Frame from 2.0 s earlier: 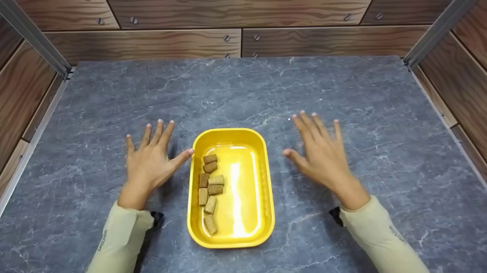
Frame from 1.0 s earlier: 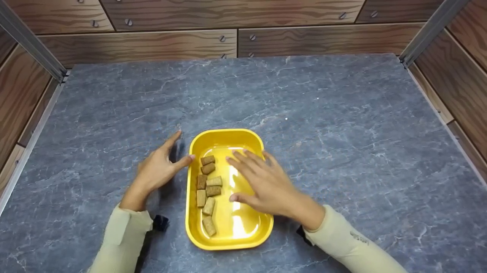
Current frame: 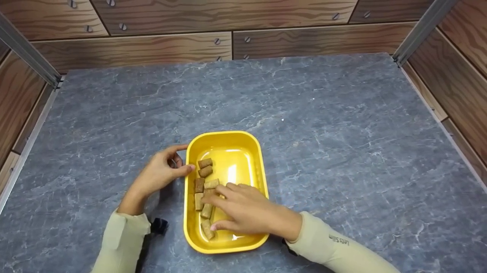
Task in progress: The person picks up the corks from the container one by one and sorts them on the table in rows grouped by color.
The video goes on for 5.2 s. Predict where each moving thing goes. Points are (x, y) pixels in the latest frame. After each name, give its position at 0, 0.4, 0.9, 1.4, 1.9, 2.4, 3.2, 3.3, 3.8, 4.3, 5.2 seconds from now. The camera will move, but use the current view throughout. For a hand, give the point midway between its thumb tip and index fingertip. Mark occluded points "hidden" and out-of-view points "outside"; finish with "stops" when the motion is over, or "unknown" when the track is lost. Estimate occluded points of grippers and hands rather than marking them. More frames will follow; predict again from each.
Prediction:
light tan cork: (207, 229) (207, 229) (207, 229) (207, 230) (208, 231) (207, 231) (210, 236) (209, 236) (204, 227) (222, 189) (275, 148)
right hand: (214, 215) (214, 222) (214, 227) (214, 230) (215, 231) (215, 233) (218, 236) (217, 235) (213, 227) (231, 191) (281, 153)

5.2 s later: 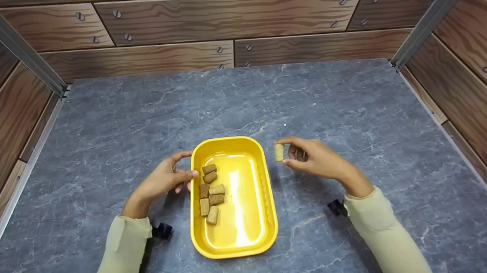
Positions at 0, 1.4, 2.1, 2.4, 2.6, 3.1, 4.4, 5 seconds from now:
right hand: (285, 157) (290, 161) (280, 159) (266, 171) (258, 178) (237, 195) (225, 214) (228, 218)

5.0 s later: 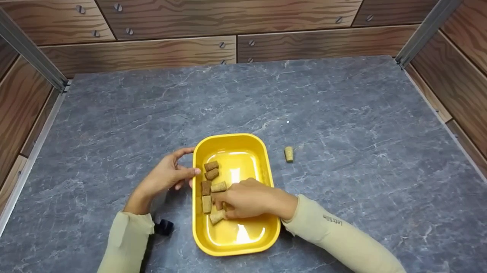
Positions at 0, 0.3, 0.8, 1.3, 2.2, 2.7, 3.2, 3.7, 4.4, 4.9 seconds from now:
light tan cork: (218, 217) (219, 215) (219, 216) (220, 215) (241, 183) (281, 151) (303, 139) (308, 146) (310, 152) (311, 153)
right hand: (230, 215) (233, 216) (226, 217) (227, 216) (249, 186) (287, 157) (308, 145) (314, 150) (316, 155) (316, 157)

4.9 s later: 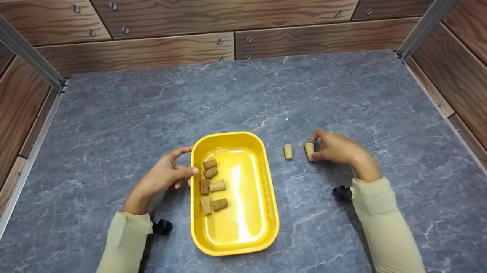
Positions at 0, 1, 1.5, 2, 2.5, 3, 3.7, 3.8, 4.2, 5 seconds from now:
dark brown cork: (220, 205) (220, 205) (220, 205) (220, 205) (220, 205) (220, 205) (219, 205) (219, 205) (219, 204) (254, 177)
right hand: (316, 154) (315, 150) (295, 155) (261, 169) (237, 187) (229, 199) (229, 203) (229, 204) (226, 203) (263, 180)

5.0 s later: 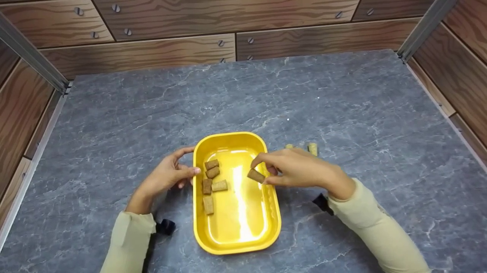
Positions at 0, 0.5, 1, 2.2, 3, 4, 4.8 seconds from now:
dark brown cork: (256, 176) (284, 171) (295, 175) (298, 185) hidden (298, 186) (298, 186)
right hand: (265, 180) (291, 174) (302, 179) (302, 181) (261, 183) (226, 207) (220, 205)

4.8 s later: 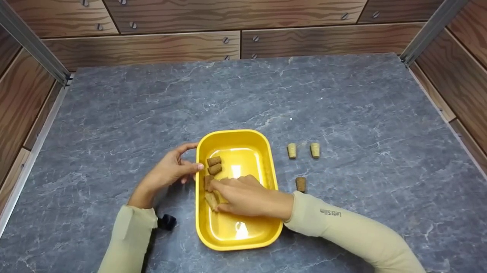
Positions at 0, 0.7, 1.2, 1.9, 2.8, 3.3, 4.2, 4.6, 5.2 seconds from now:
light tan cork: (212, 201) (214, 202) (214, 196) (251, 164) (329, 143) (354, 142) (342, 148) stops
right hand: (221, 202) (225, 205) (224, 198) (260, 169) (336, 149) (359, 148) (347, 153) (345, 153) (343, 152)

